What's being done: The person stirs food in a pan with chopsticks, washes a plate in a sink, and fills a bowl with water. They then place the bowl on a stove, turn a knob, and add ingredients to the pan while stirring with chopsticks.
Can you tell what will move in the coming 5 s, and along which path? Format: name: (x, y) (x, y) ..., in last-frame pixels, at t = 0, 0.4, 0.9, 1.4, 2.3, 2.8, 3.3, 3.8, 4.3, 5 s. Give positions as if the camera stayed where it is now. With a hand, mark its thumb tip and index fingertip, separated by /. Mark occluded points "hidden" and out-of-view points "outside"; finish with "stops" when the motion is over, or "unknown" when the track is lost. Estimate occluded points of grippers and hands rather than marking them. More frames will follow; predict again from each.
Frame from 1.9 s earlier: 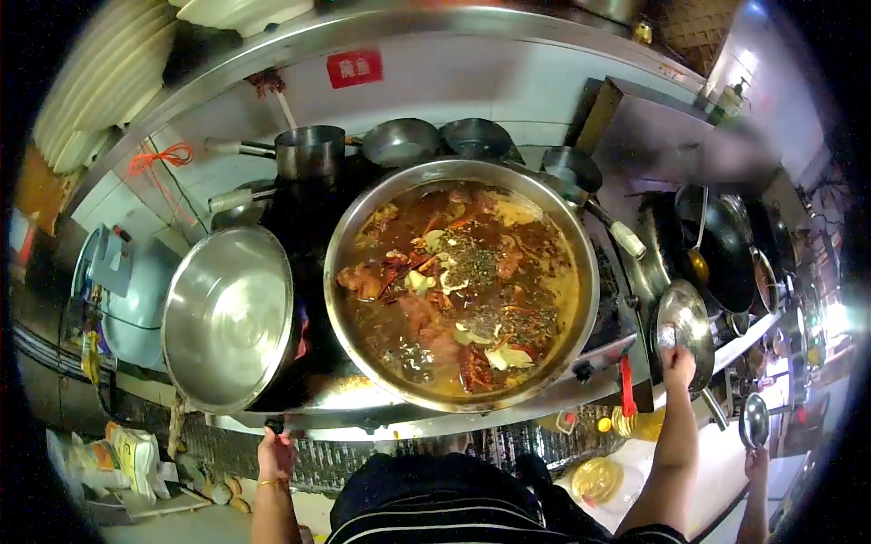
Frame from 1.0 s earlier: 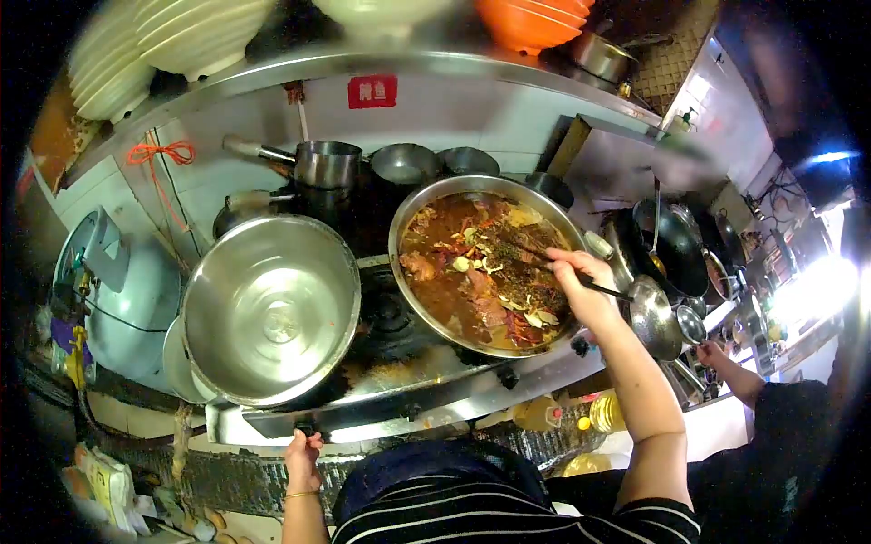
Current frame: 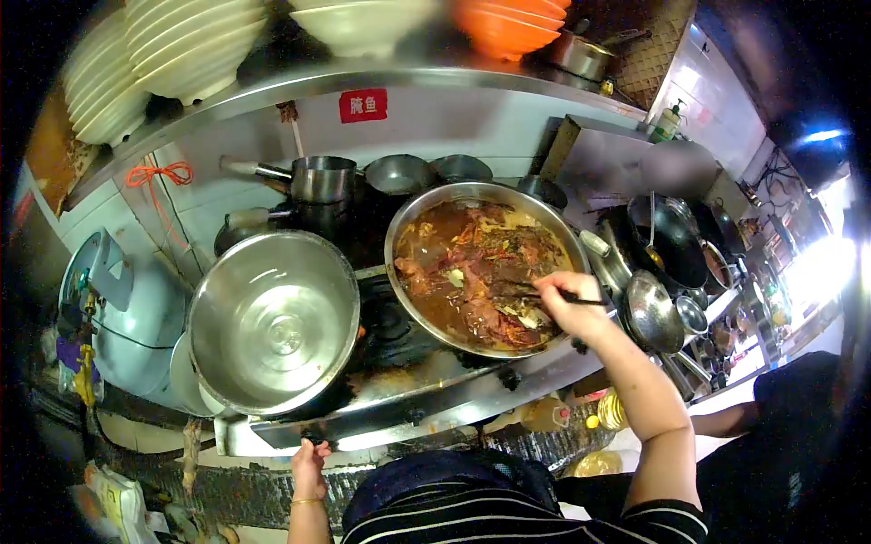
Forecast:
pair of long black chopsticks: (551, 294) (555, 255) (555, 255) (558, 248) (566, 277) (580, 288) (593, 282) (588, 285) (573, 321) (553, 372)
right hand: (544, 288)/(540, 286) (550, 247)/(547, 248) (558, 246)/(550, 247) (561, 244)/(557, 242) (551, 269)/(550, 264) (573, 284)/(568, 282) (593, 279)/(588, 274) (595, 283)/(589, 275) (580, 320)/(578, 317) (532, 364)/(529, 353)

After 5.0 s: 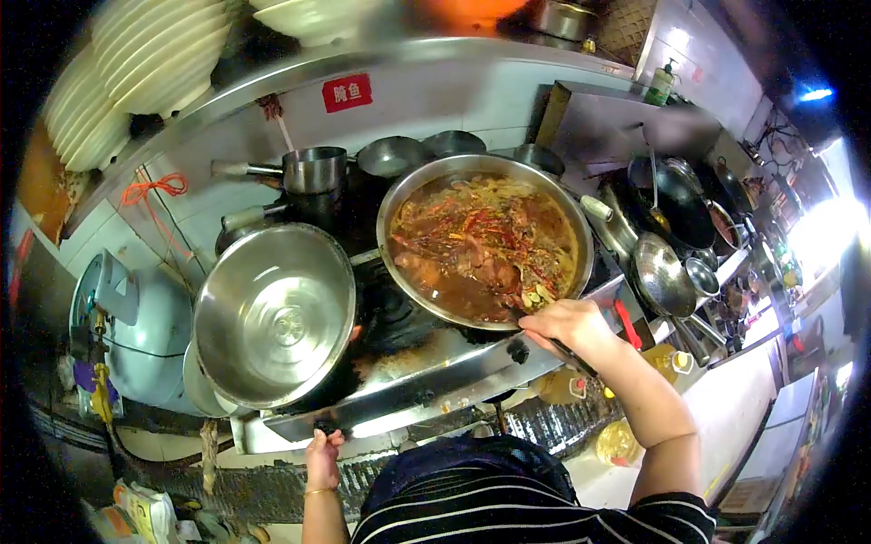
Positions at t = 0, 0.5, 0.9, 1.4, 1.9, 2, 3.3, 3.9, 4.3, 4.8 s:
pair of long black chopsticks: (555, 343) (554, 334) (573, 303) (568, 287) (521, 235) (511, 233) (510, 334) (517, 379) (569, 310) (554, 307)
right hand: (533, 335)/(528, 324) (540, 336)/(537, 323) (568, 297)/(565, 294) (559, 278)/(553, 276) (522, 232)/(517, 225) (502, 228)/(498, 222) (503, 336)/(508, 325) (496, 360)/(503, 347) (554, 295)/(553, 295) (562, 292)/(549, 294)

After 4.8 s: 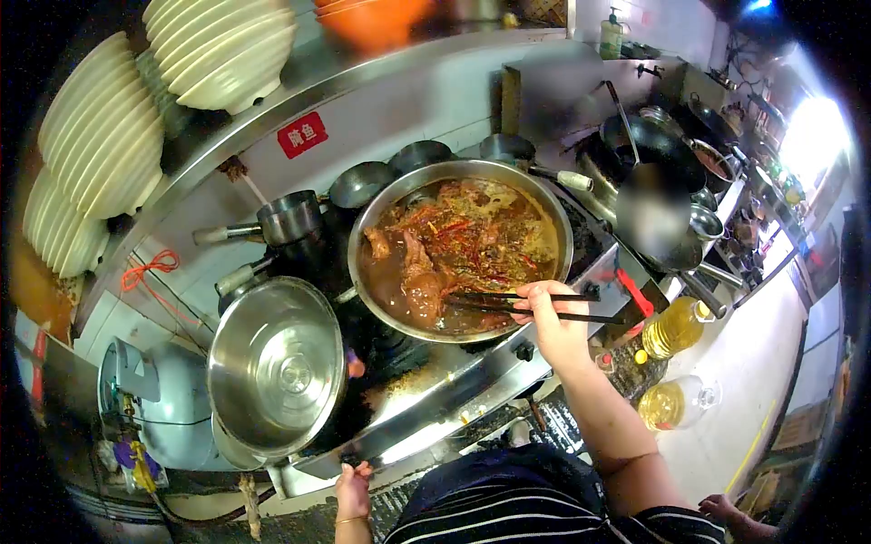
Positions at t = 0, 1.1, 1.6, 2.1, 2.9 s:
pair of long black chopsticks: (531, 306) (685, 261) hidden hidden hidden
right hand: (535, 288)/(522, 293) (682, 237)/(669, 239) (659, 242)/(665, 238) (655, 275)/(662, 244) (622, 435)/(629, 411)

